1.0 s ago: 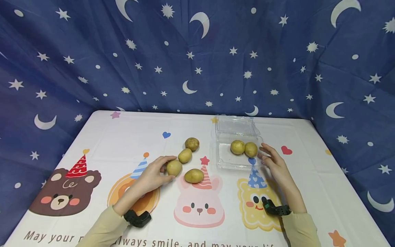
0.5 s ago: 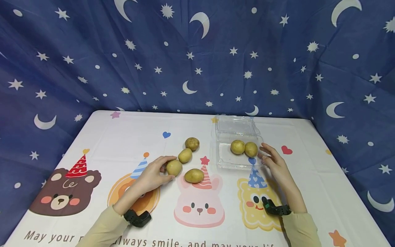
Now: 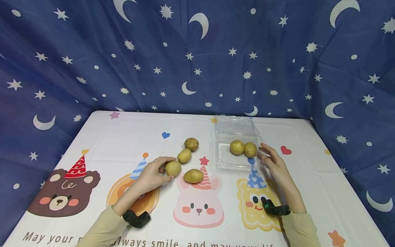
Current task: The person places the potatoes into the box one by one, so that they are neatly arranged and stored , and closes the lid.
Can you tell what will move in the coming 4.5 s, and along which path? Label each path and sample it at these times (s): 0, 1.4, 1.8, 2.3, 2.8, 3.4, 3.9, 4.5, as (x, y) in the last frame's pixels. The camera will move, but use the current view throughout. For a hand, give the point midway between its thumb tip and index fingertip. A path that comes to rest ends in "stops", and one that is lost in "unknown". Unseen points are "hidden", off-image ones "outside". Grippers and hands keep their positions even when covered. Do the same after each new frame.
round pale potato: (173, 168) (177, 169) (180, 167) (187, 162) (192, 159) (198, 155) (205, 151) (213, 148)
left hand: (174, 168) (178, 169) (181, 167) (187, 163) (192, 159) (199, 155) (207, 152) (214, 148)

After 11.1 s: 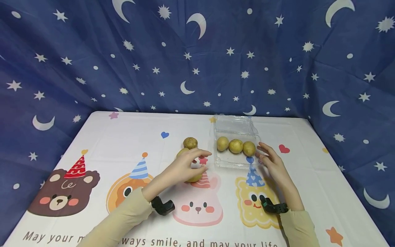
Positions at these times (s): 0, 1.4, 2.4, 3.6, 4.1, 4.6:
oblong yellow potato: (194, 178) (192, 175) (192, 175) (193, 174) (198, 174) (206, 171)
left hand: (208, 161) (196, 173) (196, 175) (196, 174) (201, 173) (209, 171)

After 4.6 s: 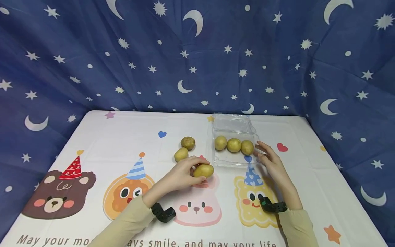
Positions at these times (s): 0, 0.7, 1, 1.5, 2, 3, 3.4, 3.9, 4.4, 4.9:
oblong yellow potato: (204, 172) (218, 166) (225, 162) (234, 153) (238, 152) (243, 156) (247, 159) stops
left hand: (207, 171) (221, 166) (228, 162) (236, 154) (241, 152) (245, 156) stops

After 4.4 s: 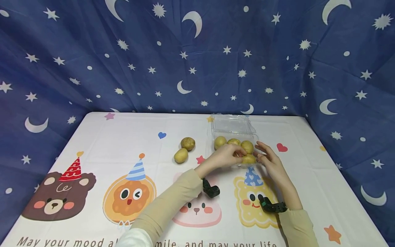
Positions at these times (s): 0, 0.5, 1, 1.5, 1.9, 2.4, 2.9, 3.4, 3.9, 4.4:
left hand: (243, 157) (245, 156) (242, 150) (231, 146) (218, 145) (203, 147) (188, 147) (180, 148) (178, 150) (179, 153)

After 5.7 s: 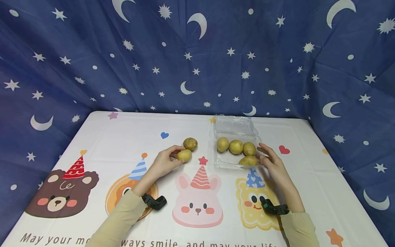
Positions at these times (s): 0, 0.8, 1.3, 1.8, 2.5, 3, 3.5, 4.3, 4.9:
small yellow potato: (185, 156) (184, 156) (187, 155) (192, 154) (204, 152) (215, 151) (224, 151) (236, 151) (238, 154)
left hand: (184, 155) (182, 154) (185, 155) (190, 154) (202, 152) (213, 151) (221, 150) (234, 150) (237, 154)

